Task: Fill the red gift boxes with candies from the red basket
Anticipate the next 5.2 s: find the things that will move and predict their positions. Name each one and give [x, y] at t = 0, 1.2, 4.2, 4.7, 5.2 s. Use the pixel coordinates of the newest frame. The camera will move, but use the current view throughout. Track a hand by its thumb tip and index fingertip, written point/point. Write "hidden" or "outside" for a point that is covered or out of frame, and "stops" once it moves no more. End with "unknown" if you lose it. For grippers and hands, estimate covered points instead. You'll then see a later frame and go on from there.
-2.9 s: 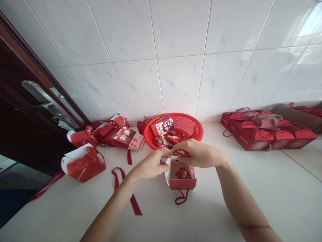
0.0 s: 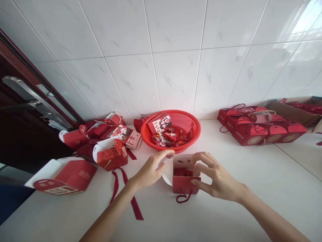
red gift box with cord handles: [184, 176] [194, 180] [284, 146] [287, 145] [294, 151]
left hand: [164, 164]/[176, 152] [197, 162]/[200, 158] [150, 165]/[154, 158] [146, 171]/[151, 163] [100, 168]/[103, 161]
right hand: [193, 179]/[195, 179] [203, 168]/[198, 169] [279, 140]/[302, 134] [272, 148]/[298, 142] [308, 135]/outside

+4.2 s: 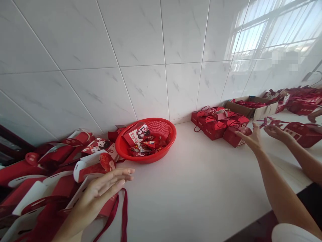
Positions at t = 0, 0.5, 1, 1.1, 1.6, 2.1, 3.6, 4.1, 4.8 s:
red gift box with cord handles and white label: [98, 196] [98, 196] [98, 196] [98, 196] [110, 205] [159, 191] [159, 192] [157, 192] [160, 188]
left hand: [125, 179]/[130, 171] [120, 187]/[127, 177] [59, 201]/[63, 191] [70, 199]/[75, 189] [81, 197]/[89, 187] [136, 185]/[139, 171] [118, 117]/[117, 110] [153, 172]/[147, 183] [152, 197]/[153, 170]
right hand: [234, 131]/[246, 124] [231, 139]/[245, 130] [244, 124]/[254, 111] [236, 120]/[243, 110] [165, 155]/[159, 149] [166, 202]/[160, 183] [167, 163]/[164, 160] [162, 186]/[155, 189] [183, 181]/[170, 175]

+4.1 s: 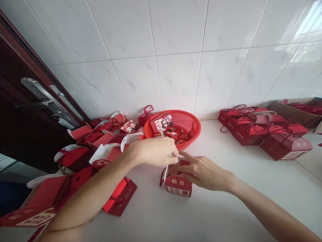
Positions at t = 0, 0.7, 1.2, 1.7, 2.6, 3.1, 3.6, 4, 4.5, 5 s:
red gift box with cord handles and white label: [179, 179] [180, 176] [177, 172] stops
small red carton with cartoon couple: [163, 124] [163, 124] [163, 124] [163, 124] hidden hidden [137, 115] stops
handful of wrapped candies: hidden hidden hidden hidden [173, 135] [173, 134] [174, 134] [176, 131] [178, 129] [182, 129]
left hand: [177, 160]/[170, 168] [172, 181]/[174, 158] [171, 181]/[165, 150] [164, 159]/[164, 144] unknown
right hand: [182, 175]/[174, 175] [203, 177]/[191, 168] [197, 178]/[183, 161] [192, 137]/[187, 136] [178, 137]/[176, 138] [180, 135]/[178, 136] [181, 133]/[179, 132] [181, 132]/[179, 131] [183, 129]/[182, 127] [183, 129]/[182, 128]

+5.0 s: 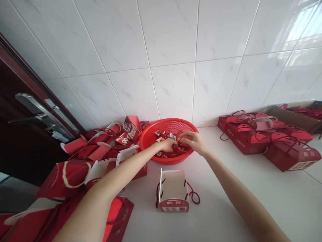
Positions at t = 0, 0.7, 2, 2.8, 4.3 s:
handful of wrapped candies: [179, 140] [180, 135] [184, 135] [186, 132] [191, 131]
left hand: [172, 152]/[177, 151] [174, 147]/[177, 144] [166, 161]/[163, 153] [186, 135]/[181, 137] [181, 140]/[180, 141]
right hand: [180, 140]/[179, 139] [183, 136]/[182, 134] [182, 135]/[186, 132] [185, 129]/[184, 131] [189, 127]/[191, 127]

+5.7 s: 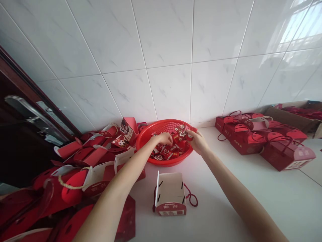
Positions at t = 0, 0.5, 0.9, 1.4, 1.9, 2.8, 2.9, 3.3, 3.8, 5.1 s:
red gift box with cord handles and white label: [170, 195] [170, 195] [170, 195] [170, 195] [171, 192] [174, 190] [174, 191] [175, 191] [175, 190] [177, 187]
handful of wrapped candies: [184, 133] [184, 133] [183, 134] [174, 159] [168, 174] [170, 169] [170, 169] [175, 185] [175, 190] hidden
left hand: [170, 147]/[172, 146] [173, 153]/[172, 149] [176, 143]/[170, 140] [167, 181]/[166, 174] [156, 201]/[164, 180] [157, 202]/[168, 178] [159, 200]/[167, 179] [162, 195]/[164, 182] [165, 201]/[170, 181] [174, 186]/[169, 185]
right hand: [185, 129]/[185, 129] [185, 129]/[186, 129] [187, 126]/[188, 128] [175, 160]/[177, 161] [165, 173]/[170, 174] [171, 174]/[171, 173] [172, 174]/[172, 174] [175, 172]/[171, 175] [184, 184]/[175, 175] [184, 179]/[196, 184]

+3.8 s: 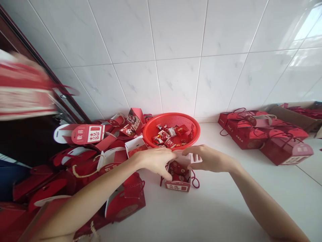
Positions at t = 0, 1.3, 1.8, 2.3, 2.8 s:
red gift box with cord handles and white label: [178, 174] [179, 173] [181, 176] [183, 178] [189, 172]
left hand: [170, 180]/[174, 165] [178, 169]/[173, 169] [181, 179]/[179, 170] [179, 177]/[180, 171] [181, 155]/[184, 149]
right hand: [187, 167]/[179, 159] [187, 164]/[197, 170] [189, 168]/[196, 166] [193, 177]/[202, 179] [201, 151]/[200, 151]

